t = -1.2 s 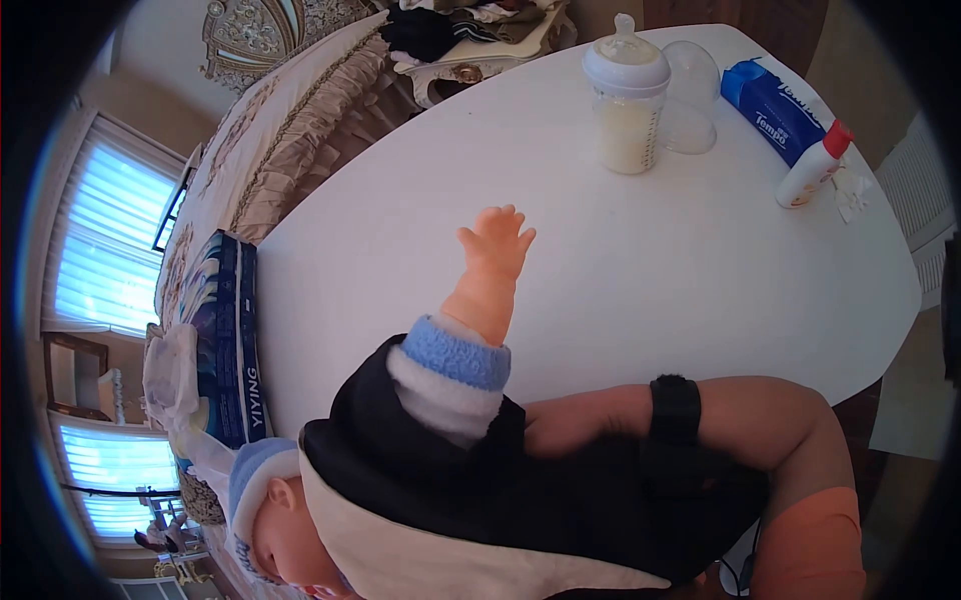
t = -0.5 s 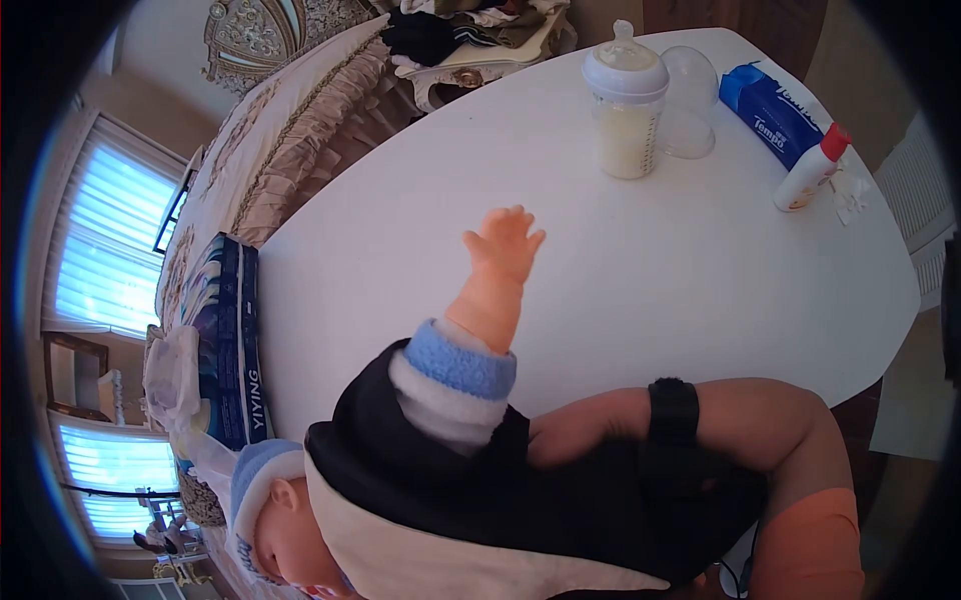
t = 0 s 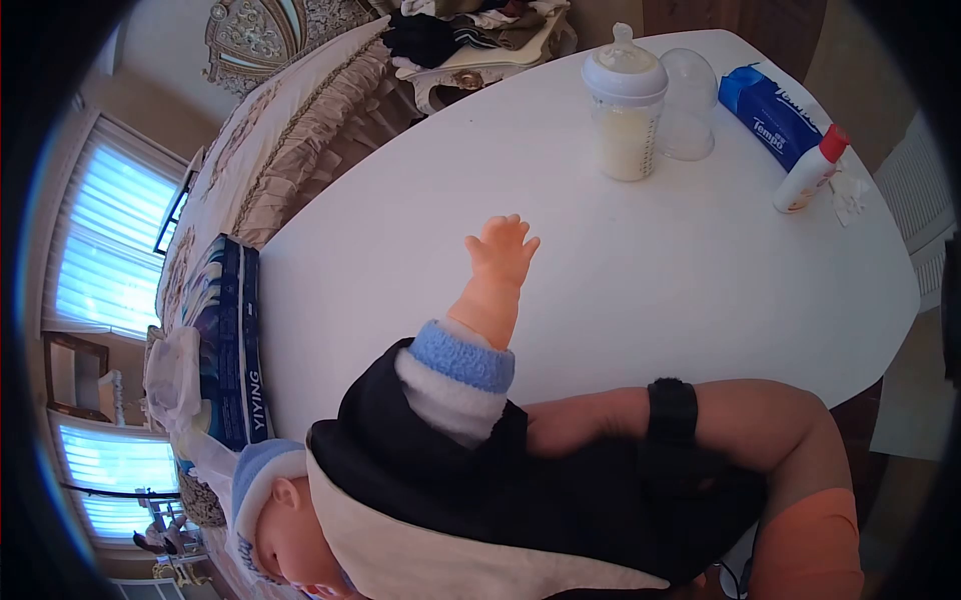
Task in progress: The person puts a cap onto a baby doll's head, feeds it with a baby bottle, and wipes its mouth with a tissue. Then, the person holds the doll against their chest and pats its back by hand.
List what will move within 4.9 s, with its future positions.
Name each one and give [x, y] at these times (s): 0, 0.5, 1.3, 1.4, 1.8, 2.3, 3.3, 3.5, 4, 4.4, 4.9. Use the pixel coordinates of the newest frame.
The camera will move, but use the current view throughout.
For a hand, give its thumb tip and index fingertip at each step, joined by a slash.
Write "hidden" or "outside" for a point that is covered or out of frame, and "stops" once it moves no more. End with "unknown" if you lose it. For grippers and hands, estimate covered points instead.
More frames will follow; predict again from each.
left hand: [384, 244]/[425, 226] [392, 246]/[434, 228] [409, 245]/[447, 228] [411, 244]/[450, 227] [420, 242]/[459, 224] [432, 242]/[469, 226] [456, 239]/[489, 225] [459, 239]/[492, 225] [470, 240]/[500, 226] [481, 233]/[510, 220] [492, 213]/[522, 200]
right hand: [491, 453]/[463, 451] [503, 440]/[492, 446] [513, 447]/[496, 446] [515, 456]/[496, 453] [512, 454]/[498, 459] [509, 454]/[498, 461] [509, 439]/[501, 439] [526, 463]/[508, 462] [512, 447]/[504, 452] [519, 444]/[506, 445] [521, 434]/[504, 427]

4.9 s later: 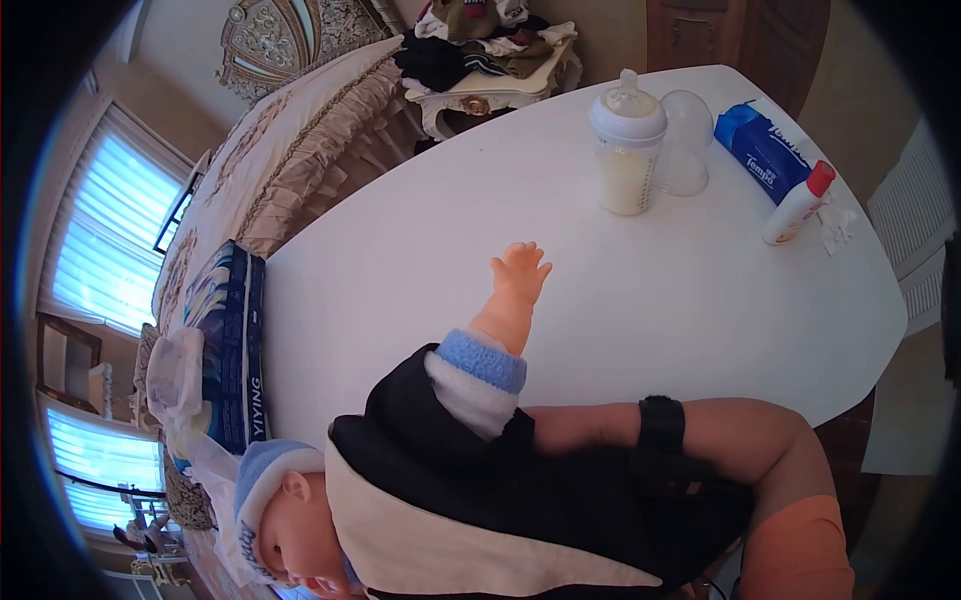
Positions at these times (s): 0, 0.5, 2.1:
baby doll in black and beige outfit: [475, 495] [473, 501] [450, 515]
left hand: [496, 240]/[525, 228] [448, 223]/[496, 203] [303, 437]/[328, 409]

